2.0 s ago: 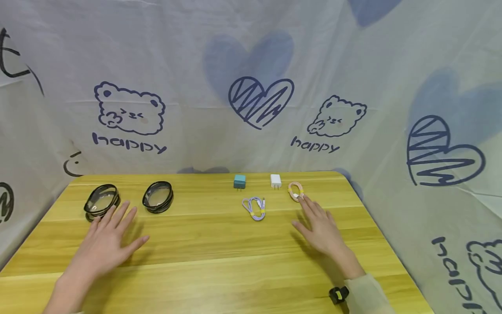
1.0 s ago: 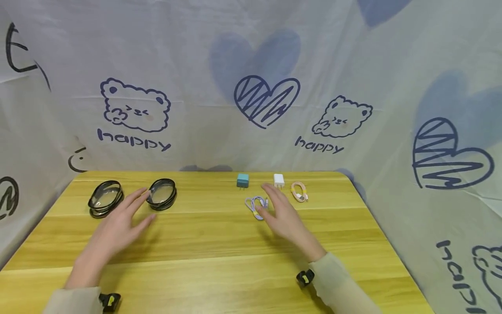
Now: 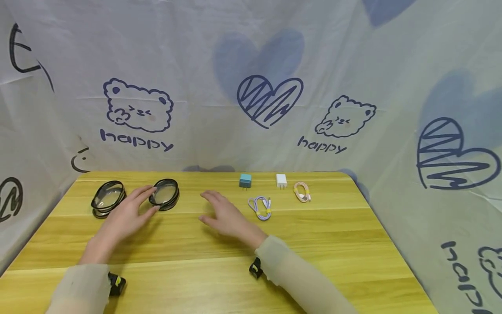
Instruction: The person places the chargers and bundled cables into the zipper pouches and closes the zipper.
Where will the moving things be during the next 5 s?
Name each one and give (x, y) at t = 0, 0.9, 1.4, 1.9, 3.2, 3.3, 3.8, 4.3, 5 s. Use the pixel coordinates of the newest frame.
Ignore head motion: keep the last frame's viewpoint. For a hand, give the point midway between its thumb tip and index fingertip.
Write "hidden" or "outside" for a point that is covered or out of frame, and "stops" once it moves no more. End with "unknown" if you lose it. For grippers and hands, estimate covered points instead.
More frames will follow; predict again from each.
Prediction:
black zipper pouch with clear lid: (165, 194) (165, 194) (166, 194) (171, 196) (207, 208) (210, 210) (219, 218) (220, 228) (221, 233)
left hand: (162, 194) (163, 192) (165, 194) (169, 197) (203, 207) (205, 209) (213, 218) (214, 229) (214, 231)
right hand: (201, 201) (180, 194) (176, 193) (180, 195) (213, 205) (216, 207) (225, 216) (228, 227) (232, 228)

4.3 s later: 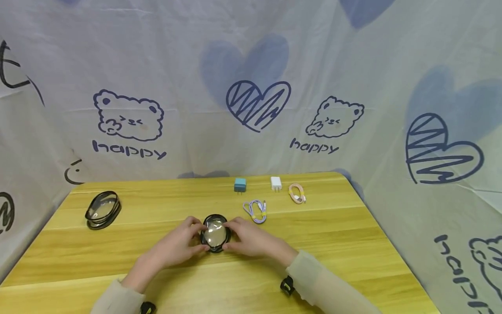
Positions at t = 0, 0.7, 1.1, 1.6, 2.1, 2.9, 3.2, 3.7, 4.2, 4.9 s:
coiled purple cable: (256, 211) (256, 211) (256, 211) (256, 211) (256, 211) (255, 212) (256, 213) (251, 215) (243, 221) (233, 230)
left hand: (209, 234) (208, 236) (213, 228) (224, 226) (227, 231) (227, 232) (227, 231) (227, 229) (224, 225) (223, 222)
right hand: (223, 231) (227, 232) (238, 215) (250, 204) (254, 207) (253, 211) (253, 211) (248, 211) (240, 216) (228, 226)

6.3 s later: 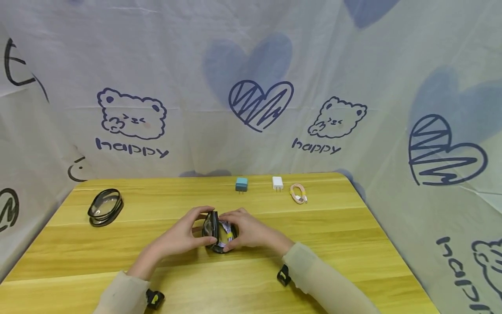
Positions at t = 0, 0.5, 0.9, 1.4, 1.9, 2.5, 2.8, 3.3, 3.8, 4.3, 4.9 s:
right hand: (220, 229) (221, 231) (220, 232) (220, 230) (220, 230) (223, 230) (222, 231) (226, 224) (235, 200) (244, 184) (242, 179)

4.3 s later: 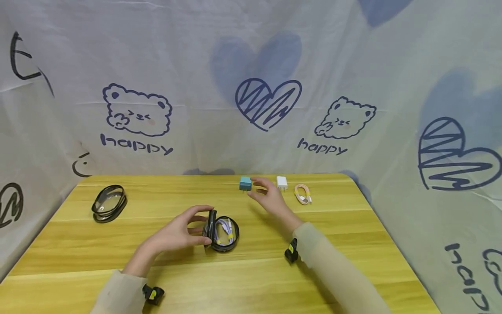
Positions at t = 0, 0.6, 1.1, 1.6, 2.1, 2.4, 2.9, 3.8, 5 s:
teal charger: (246, 184) (246, 184) (245, 182) (244, 183) (245, 186) (247, 190) (242, 193) (226, 220) (227, 228)
right hand: (248, 183) (246, 178) (247, 179) (245, 182) (246, 183) (248, 187) (245, 191) (228, 218) (228, 223)

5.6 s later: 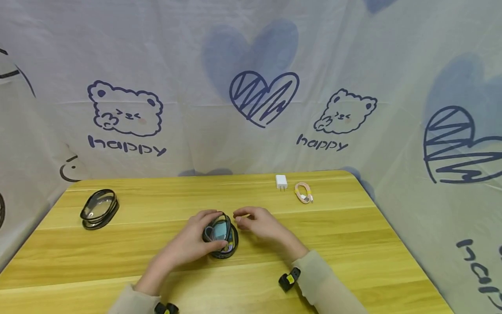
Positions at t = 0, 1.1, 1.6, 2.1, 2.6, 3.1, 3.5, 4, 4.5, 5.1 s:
left hand: (225, 223) (230, 230) (227, 232) (223, 234) (217, 231) (223, 234) stops
right hand: (234, 213) (231, 221) (230, 220) (232, 217) (233, 220) (234, 224) (236, 216) (237, 221) (242, 228) (244, 228)

